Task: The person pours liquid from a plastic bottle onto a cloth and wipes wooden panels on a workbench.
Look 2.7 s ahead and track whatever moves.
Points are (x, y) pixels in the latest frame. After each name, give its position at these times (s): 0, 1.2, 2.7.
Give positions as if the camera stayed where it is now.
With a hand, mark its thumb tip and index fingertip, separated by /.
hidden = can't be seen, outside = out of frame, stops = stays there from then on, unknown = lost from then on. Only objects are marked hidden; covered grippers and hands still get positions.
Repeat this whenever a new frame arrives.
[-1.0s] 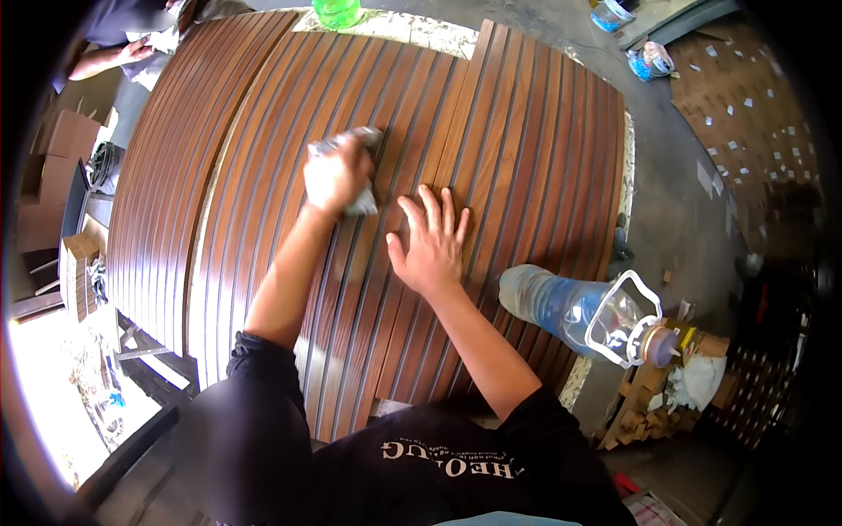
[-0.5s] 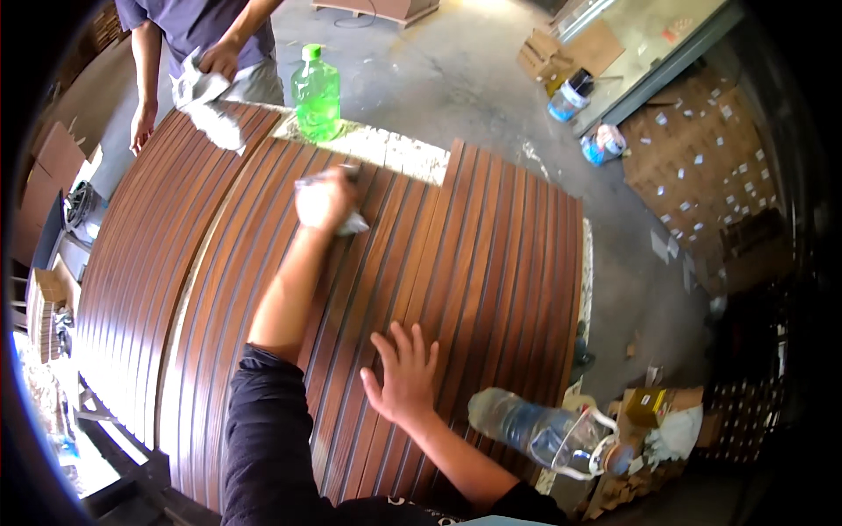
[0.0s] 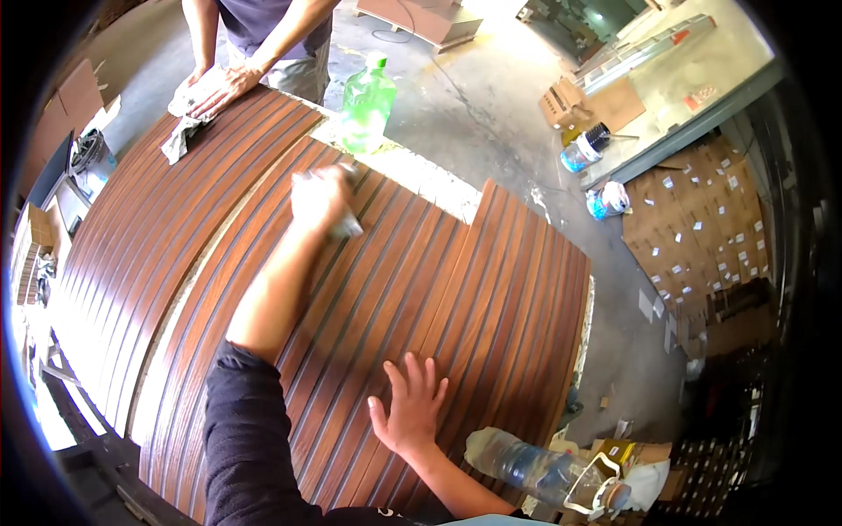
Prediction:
gray wiping cloth: (334, 200) (188, 390) (198, 414)
left hand: (344, 186)/(340, 190) (169, 370)/(159, 360) (194, 390)/(195, 377)
right hand: (373, 398)/(390, 365) (385, 377)/(399, 345) (298, 438)/(321, 418)

